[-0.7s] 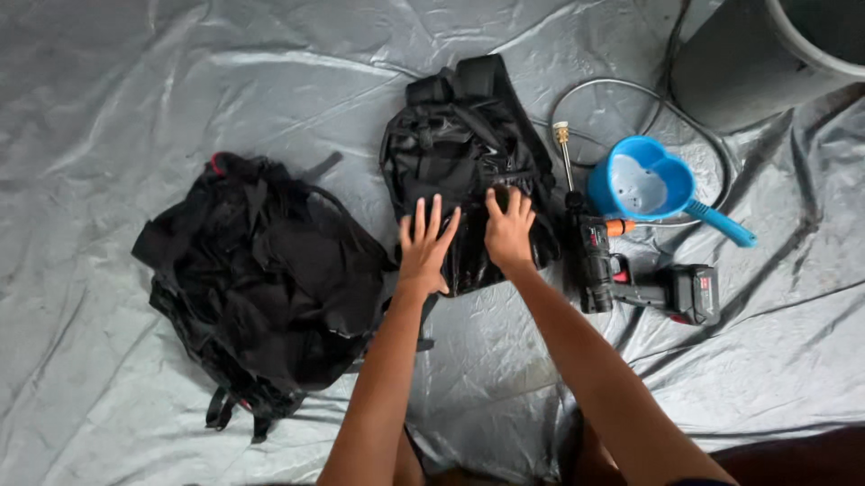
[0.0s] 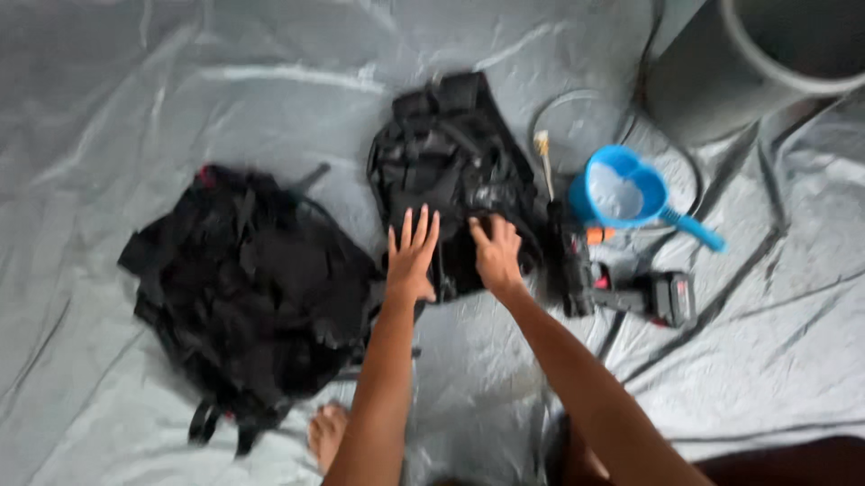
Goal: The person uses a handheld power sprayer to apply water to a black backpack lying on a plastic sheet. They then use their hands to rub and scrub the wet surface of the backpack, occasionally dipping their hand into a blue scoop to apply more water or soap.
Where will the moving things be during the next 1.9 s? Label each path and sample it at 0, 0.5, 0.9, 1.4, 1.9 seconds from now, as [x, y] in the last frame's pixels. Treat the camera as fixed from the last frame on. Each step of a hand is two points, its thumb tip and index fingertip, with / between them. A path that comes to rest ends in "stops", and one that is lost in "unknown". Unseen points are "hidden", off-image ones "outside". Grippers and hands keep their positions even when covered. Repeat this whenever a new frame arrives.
small dark scrubbing sponge: [485, 225] [489, 223] [453, 234] [452, 251] [574, 186]
left hand: [430, 299]/[438, 215] [429, 299]/[435, 213] [431, 296]/[431, 208] [430, 298]/[435, 212] [464, 230]/[461, 213]
right hand: [481, 242]/[472, 220] [485, 234]/[477, 220] [444, 243]/[438, 228] [440, 263]/[438, 241] [560, 198]/[567, 185]

